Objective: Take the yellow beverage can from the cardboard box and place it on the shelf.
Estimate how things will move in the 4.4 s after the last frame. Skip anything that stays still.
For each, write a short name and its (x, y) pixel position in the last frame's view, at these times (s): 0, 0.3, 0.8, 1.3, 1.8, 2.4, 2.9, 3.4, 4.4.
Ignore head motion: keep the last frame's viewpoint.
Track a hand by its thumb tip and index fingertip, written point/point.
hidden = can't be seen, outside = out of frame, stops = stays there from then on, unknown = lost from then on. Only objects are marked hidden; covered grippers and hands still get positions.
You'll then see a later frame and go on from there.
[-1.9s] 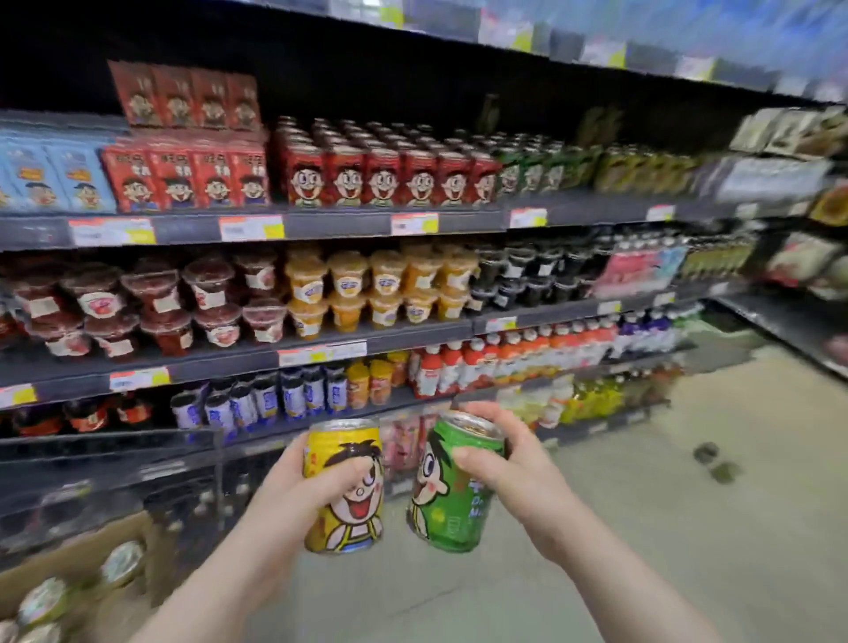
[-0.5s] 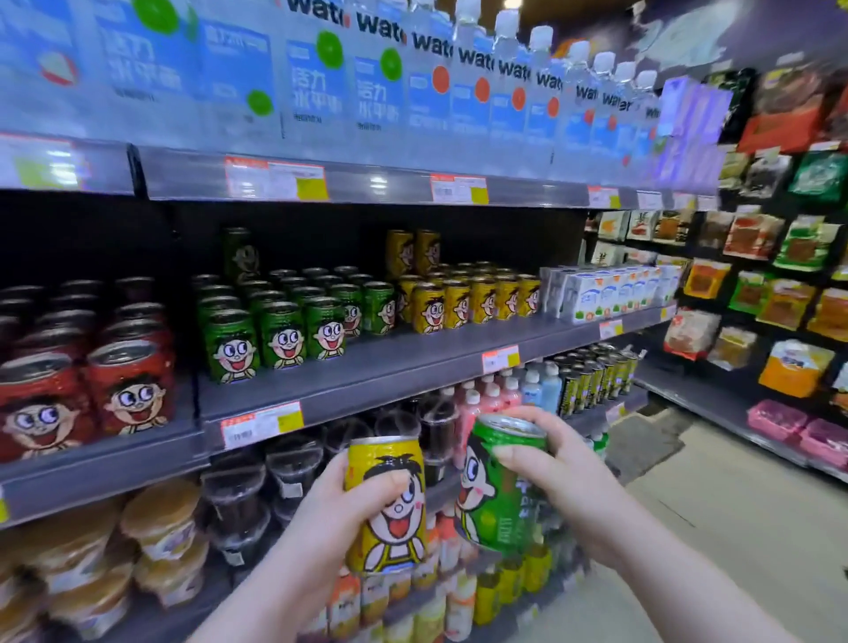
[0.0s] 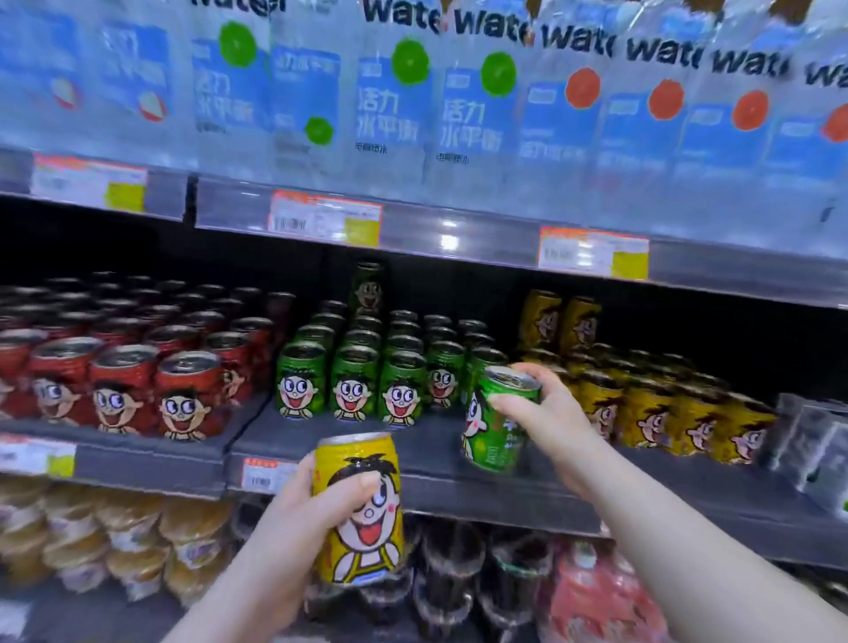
green cartoon-face can: (500, 419) (463, 406) (453, 401) (450, 396) (450, 390) (450, 390) (450, 390) (450, 390) hidden
yellow cartoon-face can: (359, 509) (358, 492) (368, 421) (343, 393) (486, 403) (592, 425) (593, 426) (608, 412) hidden
left hand: (391, 474)/(375, 446) (375, 465)/(348, 444) (381, 435)/(381, 404) (363, 407)/(379, 385) (498, 414)/(494, 394) (589, 440)/(550, 395) (578, 452)/(547, 405) (511, 459)/(473, 427) unknown
right hand: (488, 399)/(502, 372) (453, 401)/(463, 367) (438, 407)/(465, 364) (441, 399)/(463, 367) (547, 393)/(550, 383) (626, 435)/(626, 426) (633, 442)/(633, 436) (578, 466)/(580, 449) outside

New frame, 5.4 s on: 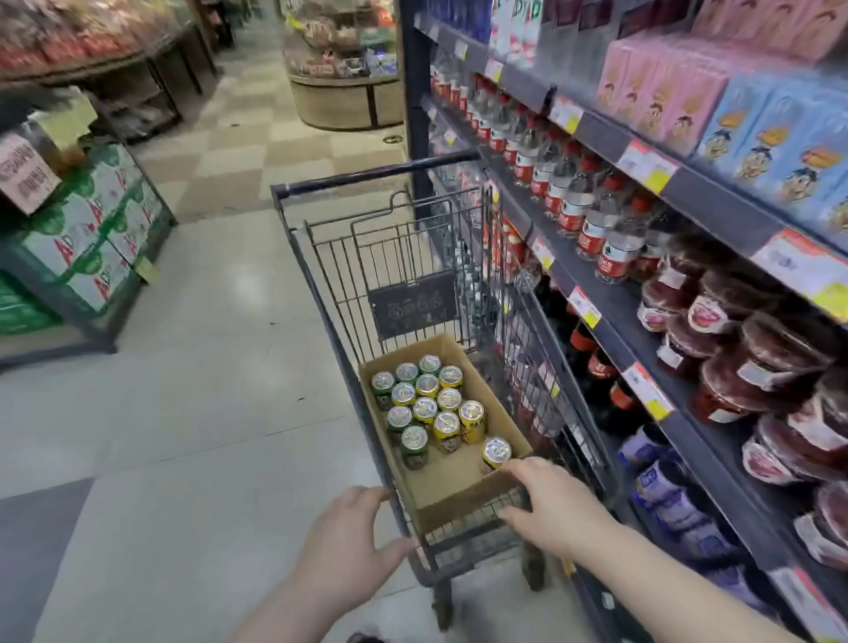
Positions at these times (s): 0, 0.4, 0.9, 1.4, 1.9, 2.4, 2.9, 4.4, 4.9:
yellow cartoon-face can: (447, 430) (447, 430) (447, 430) (447, 430) (444, 430) (446, 388) (438, 380) (524, 435) hidden
yellow cartoon-face can: (496, 455) (496, 455) (496, 455) (496, 455) (496, 455) (496, 455) (487, 453) (582, 552) hidden
left hand: (417, 527)/(396, 477) (428, 422)/(426, 395) (442, 409)/(432, 388) (434, 394)/(422, 372) (436, 396)/(426, 376) (456, 400)/(454, 372) (453, 388)/(441, 365) (534, 454)/(561, 422) unknown
right hand: (495, 505)/(497, 462) (479, 433)/(488, 414) (459, 426)/(459, 406) (443, 437)/(444, 408) (440, 437)/(445, 410) (449, 388)/(452, 374) (489, 463)/(486, 437) (585, 545)/(669, 554) unknown

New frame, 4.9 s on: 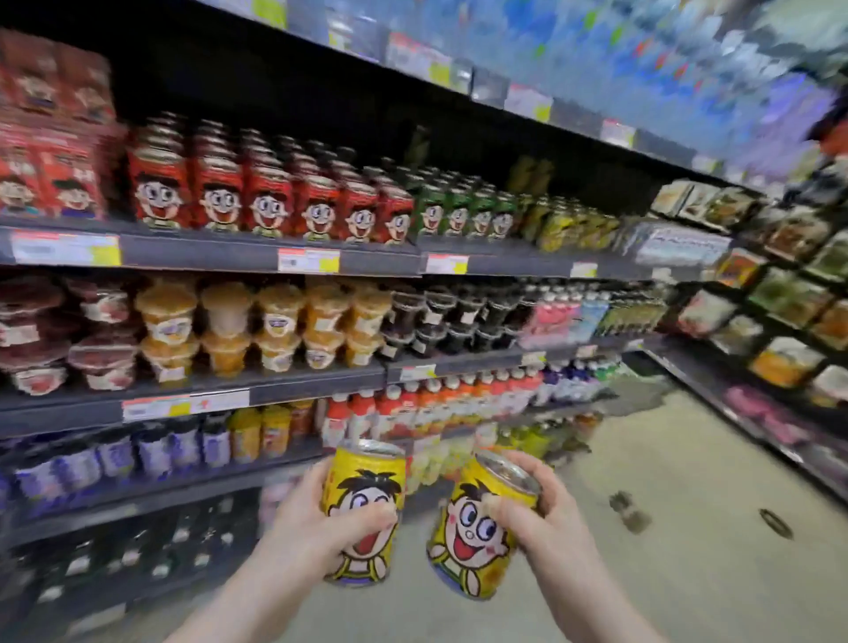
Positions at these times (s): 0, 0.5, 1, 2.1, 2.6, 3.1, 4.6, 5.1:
yellow cartoon-face can: (362, 513) (705, 485) (654, 319) (607, 237) (616, 223) (621, 230) (582, 236) (584, 235)
yellow cartoon-face can: (482, 525) (757, 517) (699, 362) (540, 241) (527, 246) stops
left hand: (399, 540)/(381, 469) (753, 507)/(687, 457) (676, 325)/(655, 313) (615, 239)/(579, 227) (630, 230)/(592, 219) (634, 233)/(611, 221) (575, 224)/(566, 208) (576, 226)/(568, 207)
right hand: (474, 519)/(484, 457) (828, 503)/(786, 459) (723, 329)/(720, 314) (572, 226)/(567, 211) (569, 230)/(560, 208) (605, 228)/(605, 220) (583, 245)/(578, 230) (585, 243)/(580, 229)

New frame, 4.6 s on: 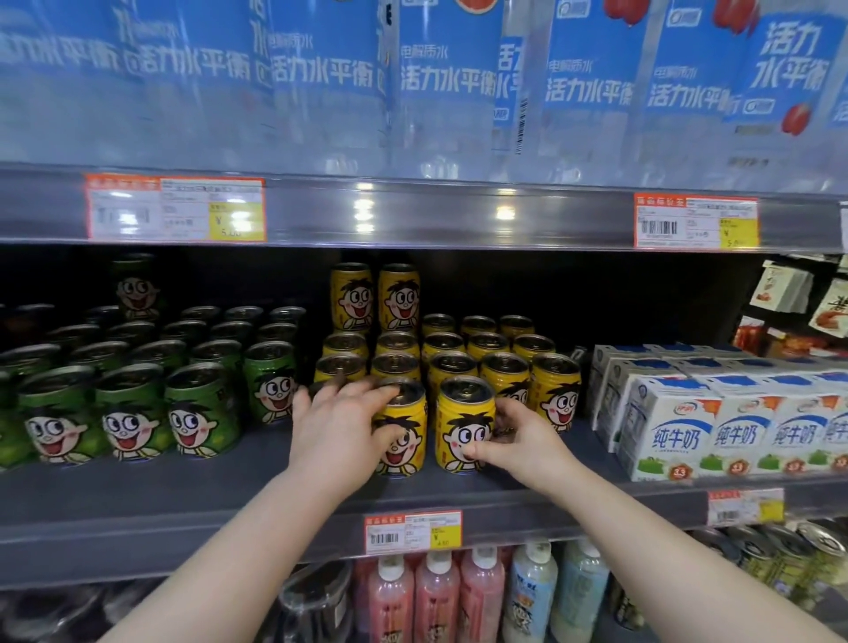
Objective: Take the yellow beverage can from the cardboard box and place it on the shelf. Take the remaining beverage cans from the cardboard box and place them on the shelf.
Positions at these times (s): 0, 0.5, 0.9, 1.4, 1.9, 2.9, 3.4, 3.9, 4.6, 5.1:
left hand: (404, 411)/(398, 369) (407, 416)/(398, 366) (345, 474)/(302, 410) outside unknown
right hand: (459, 451)/(476, 403) (458, 449)/(477, 401) (417, 443)/(427, 382) outside unknown

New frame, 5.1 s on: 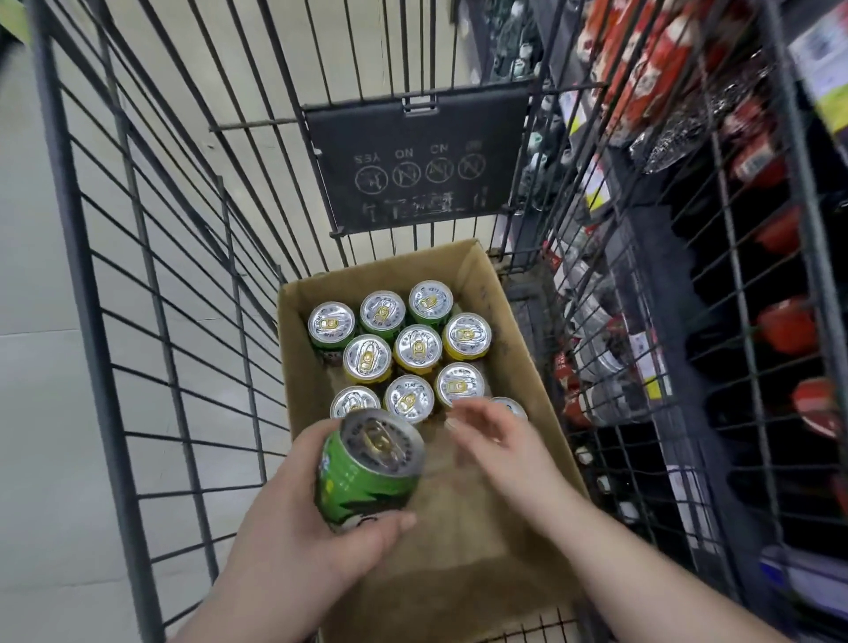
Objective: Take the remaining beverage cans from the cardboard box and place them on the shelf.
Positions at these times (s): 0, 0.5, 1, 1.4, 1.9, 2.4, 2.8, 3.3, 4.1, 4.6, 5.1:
green cartoon-face can: (370, 471) (362, 473) (374, 502) outside hidden hidden hidden hidden hidden hidden hidden
yellow cartoon-face can: (507, 411) (484, 435) (493, 512) outside hidden hidden hidden hidden hidden hidden hidden
left hand: (432, 535)/(390, 440) (416, 533)/(374, 429) (426, 537)/(386, 457) unknown
right hand: (434, 422)/(445, 405) (495, 438)/(487, 370) (488, 542)/(510, 463) unknown

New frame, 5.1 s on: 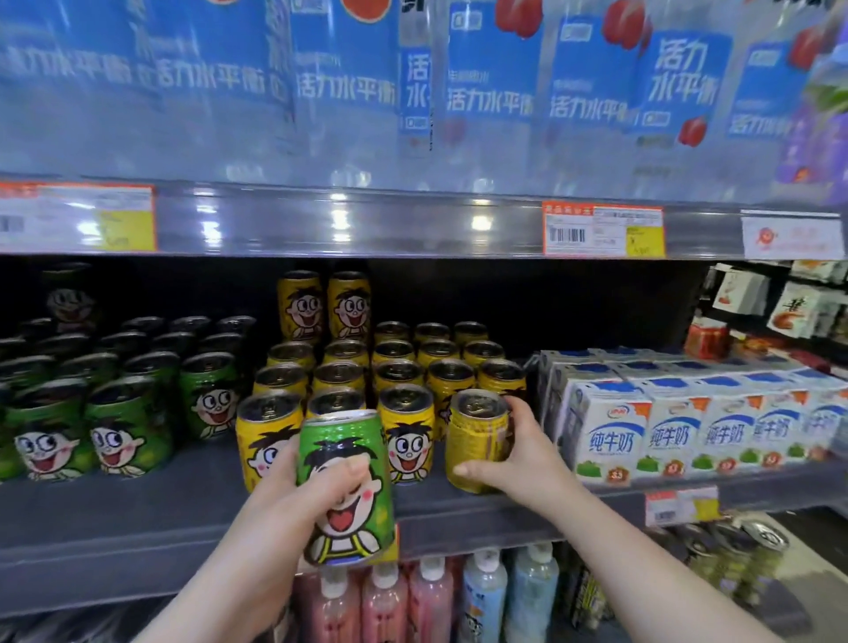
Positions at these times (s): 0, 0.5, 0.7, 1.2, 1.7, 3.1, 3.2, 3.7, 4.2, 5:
green cartoon-face can: (344, 488) (345, 470) (341, 471) (326, 488) (327, 504) (99, 473) (117, 468) (163, 443) (181, 427) (181, 428)
yellow cartoon-face can: (477, 440) (472, 439) (468, 438) (467, 437) (466, 434) (438, 436) stops
left hand: (370, 473)/(368, 427) (373, 458)/(365, 416) (371, 463)/(364, 415) (356, 477)/(346, 428) (353, 489)/(346, 442) (110, 486)/(115, 417) (137, 483)/(120, 415) (78, 499)/(80, 446) (74, 496)/(71, 447) outside
right hand: (455, 468)/(494, 390) (460, 468)/(480, 397) (451, 473)/(472, 396) (451, 473)/(471, 394) (447, 474)/(475, 384) (146, 469)/(151, 436) (117, 473)/(157, 407) (124, 451)/(177, 374) (171, 431)/(189, 365) (37, 506)/(80, 421)

